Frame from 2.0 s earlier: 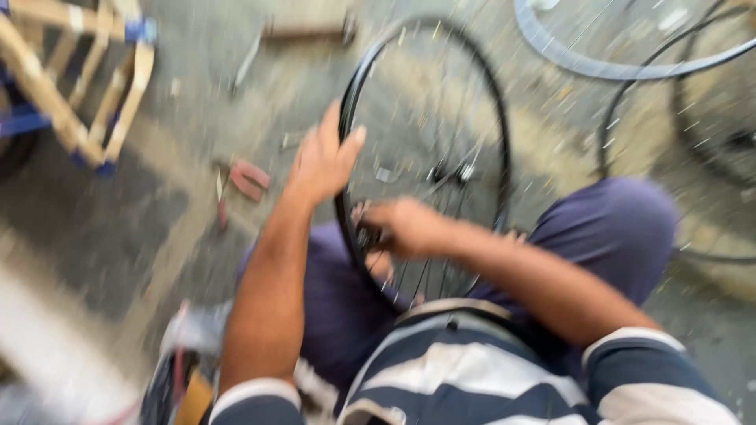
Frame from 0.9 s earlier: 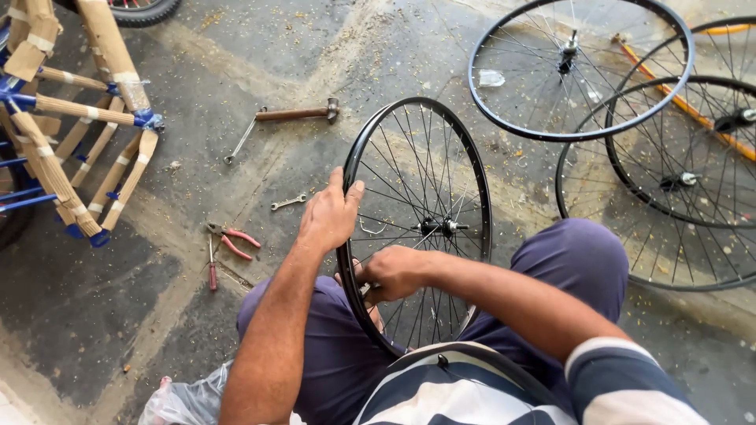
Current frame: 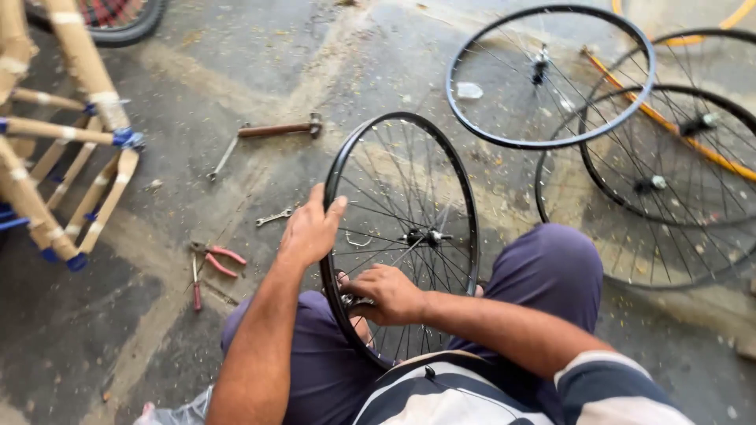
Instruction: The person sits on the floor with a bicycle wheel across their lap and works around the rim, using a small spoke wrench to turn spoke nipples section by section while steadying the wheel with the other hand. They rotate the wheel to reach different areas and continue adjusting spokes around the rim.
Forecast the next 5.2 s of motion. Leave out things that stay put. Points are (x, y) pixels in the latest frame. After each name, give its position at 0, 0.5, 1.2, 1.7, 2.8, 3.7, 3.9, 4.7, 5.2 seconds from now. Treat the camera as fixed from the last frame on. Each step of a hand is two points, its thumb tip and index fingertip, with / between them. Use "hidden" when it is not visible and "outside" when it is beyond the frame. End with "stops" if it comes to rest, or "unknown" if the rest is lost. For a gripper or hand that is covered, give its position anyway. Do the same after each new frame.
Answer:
black spoked bicycle wheel: (404, 240) (417, 242) (420, 249) (417, 250) (415, 238) (404, 236) (400, 237) (405, 236) (407, 240)
small round metal spoke wrench: (352, 301) (363, 295) (458, 305) (419, 243) (358, 254) (346, 262) (344, 263) (340, 266) (343, 269)
left hand: (341, 200)/(321, 187) (349, 171)/(338, 173) (348, 192)/(337, 195) (339, 230)/(325, 237) (361, 178)/(339, 182) (349, 184)/(331, 179) (344, 181)/(332, 184) (337, 186)/(327, 199) (330, 215)/(327, 218)
right hand: (353, 316)/(340, 282) (357, 296)/(353, 290) (468, 303)/(473, 267) (428, 242)/(424, 230) (357, 260)/(352, 247) (345, 268)/(348, 259) (347, 280)/(346, 260) (347, 277)/(346, 262) (342, 275)/(348, 260)

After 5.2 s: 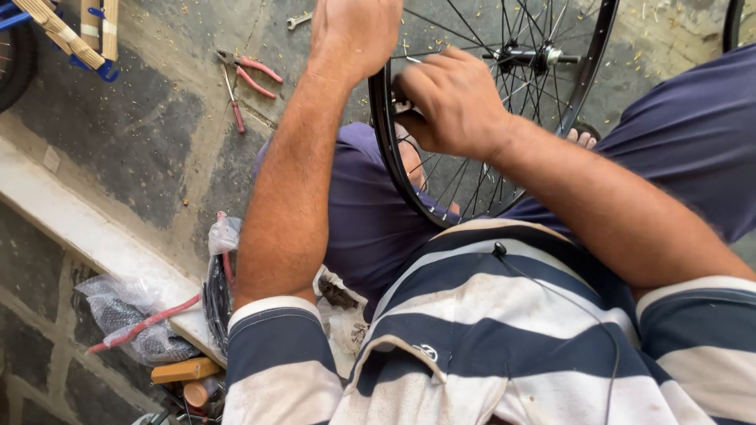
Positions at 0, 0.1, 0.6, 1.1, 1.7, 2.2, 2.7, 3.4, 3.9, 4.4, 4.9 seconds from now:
black spoked bicycle wheel: (499, 59) (501, 60) (504, 51) (482, 59) (491, 56) (496, 48) (500, 51) (505, 54) (507, 50) (499, 55) (510, 50)
small round metal spoke wrench: (402, 106) (402, 106) (404, 97) (398, 142) (403, 116) (414, 113) (417, 110) (431, 108) (421, 124) (432, 134) (413, 100)
left hand: (385, 14)/(380, 18) (388, 24)/(381, 27) outside outside outside outside outside outside outside outside outside
right hand: (400, 115)/(409, 93) (411, 121)/(415, 100) (402, 118)/(400, 83) (407, 165)/(404, 150) (406, 126)/(400, 106) (412, 119)/(404, 91) (423, 131)/(420, 113) (418, 122)/(418, 99) (425, 139)/(399, 107) (431, 146)/(420, 105) (405, 94)/(395, 73)

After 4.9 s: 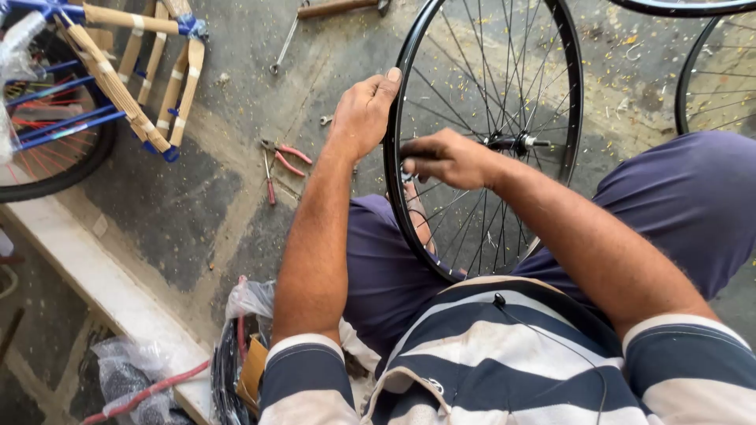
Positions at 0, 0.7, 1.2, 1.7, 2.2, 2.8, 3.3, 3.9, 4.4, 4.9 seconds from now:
small round metal spoke wrench: (412, 174) (410, 177) (409, 178) (413, 174) (413, 170) (412, 184) (410, 176) (429, 166) (412, 170) (410, 177)
left hand: (394, 70)/(391, 100) (412, 69)/(395, 86) (410, 69)/(397, 89) (414, 68)/(397, 90) (413, 69)/(398, 89) (412, 73)/(395, 94) (408, 72)/(395, 86) (403, 97)/(381, 108) (407, 66)/(386, 99) (413, 64)/(396, 82)
right hand: (405, 169)/(398, 154) (410, 192)/(392, 179) (401, 180)/(412, 165) (414, 186)/(411, 161) (412, 181)/(397, 167) (411, 191)/(415, 173) (405, 191)/(405, 163) (432, 191)/(428, 174) (416, 192)/(405, 156) (413, 187)/(418, 178)

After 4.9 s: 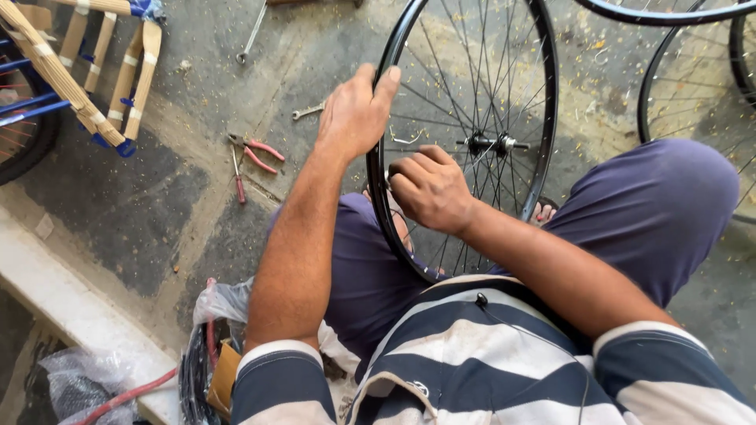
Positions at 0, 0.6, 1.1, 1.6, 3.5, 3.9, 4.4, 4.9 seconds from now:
small round metal spoke wrench: (392, 183) (394, 185) (394, 184) (393, 195) (389, 190) (399, 170) (394, 177) (387, 178)
left hand: (396, 70)/(377, 85) (395, 75)/(374, 88) (394, 78)/(378, 85) (398, 76)/(377, 86) (379, 92)/(377, 89) (382, 109)/(357, 119) (380, 79)/(364, 117) (384, 80)/(364, 110)
right hand: (395, 193)/(400, 185) (388, 199)/(393, 179) (390, 194)/(386, 174) (384, 192)/(395, 181) (388, 192)/(384, 179) (402, 192)/(400, 176) (391, 193)/(382, 167) (390, 190)/(389, 174)

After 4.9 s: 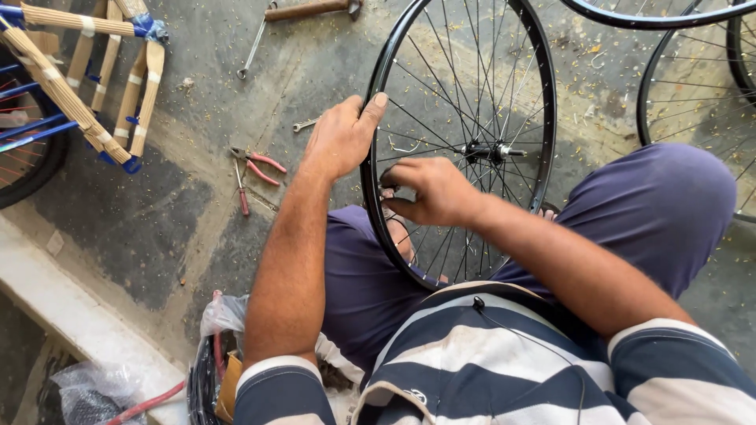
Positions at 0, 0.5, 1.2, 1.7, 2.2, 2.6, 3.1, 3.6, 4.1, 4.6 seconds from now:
left hand: (381, 97)/(363, 126) (388, 94)/(368, 112) (390, 94)/(372, 110) (388, 103)/(381, 106) unknown

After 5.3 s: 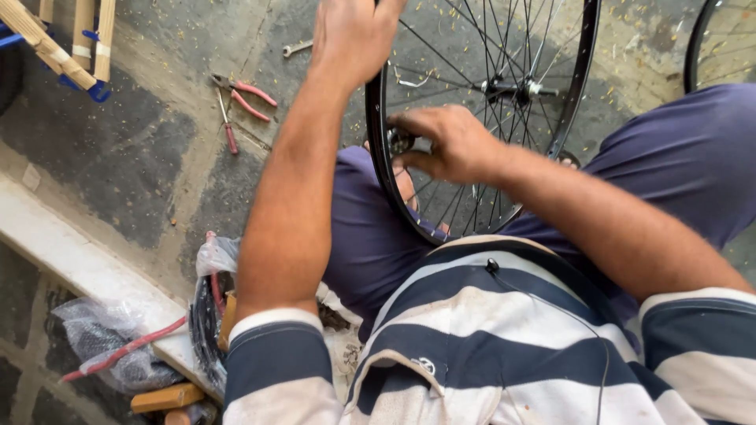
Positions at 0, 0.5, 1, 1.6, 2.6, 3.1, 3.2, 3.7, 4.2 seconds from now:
black spoked bicycle wheel: (489, 86) (488, 89) (496, 79) (500, 74) (491, 83) stops
small round metal spoke wrench: (399, 141) (415, 125) (404, 122) (405, 129) (405, 131) (405, 132) (402, 143) (399, 141) hidden
left hand: outside/(381, 0) (397, 56)/(367, 65) outside/(379, 26) outside/(377, 25) (408, 3)/(379, 22) (412, 4)/(383, 14) (410, 3)/(381, 14) (407, 3)/(379, 22) (408, 2)/(378, 24)
right hand: (396, 158)/(389, 122) (417, 156)/(418, 132) (398, 138)/(403, 113) (401, 152)/(395, 122) (390, 139)/(400, 126) (402, 155)/(392, 127) (399, 154)/(402, 125) (384, 146)/(399, 128) (386, 141)/(402, 129)

